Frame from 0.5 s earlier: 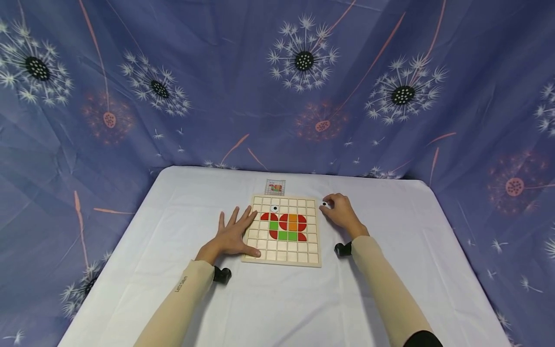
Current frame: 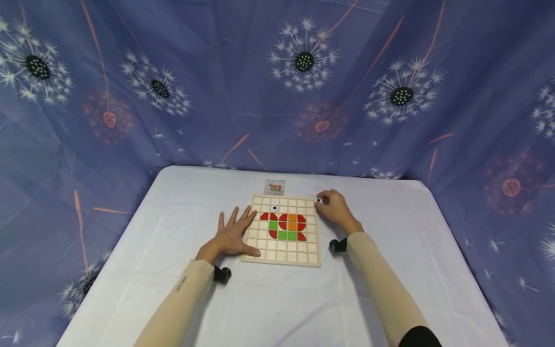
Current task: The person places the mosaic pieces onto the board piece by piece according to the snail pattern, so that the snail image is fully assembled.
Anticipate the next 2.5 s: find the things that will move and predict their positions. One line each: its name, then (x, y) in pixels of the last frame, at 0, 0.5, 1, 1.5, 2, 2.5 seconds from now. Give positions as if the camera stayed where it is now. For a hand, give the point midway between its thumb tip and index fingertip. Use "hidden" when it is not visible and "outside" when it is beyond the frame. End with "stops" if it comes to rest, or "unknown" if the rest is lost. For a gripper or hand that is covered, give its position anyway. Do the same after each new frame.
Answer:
white mosaic tile with black eye dot: (319, 200) (290, 201) (271, 205) (266, 206) stops
right hand: (316, 202) (287, 203) (267, 207) (262, 208) stops

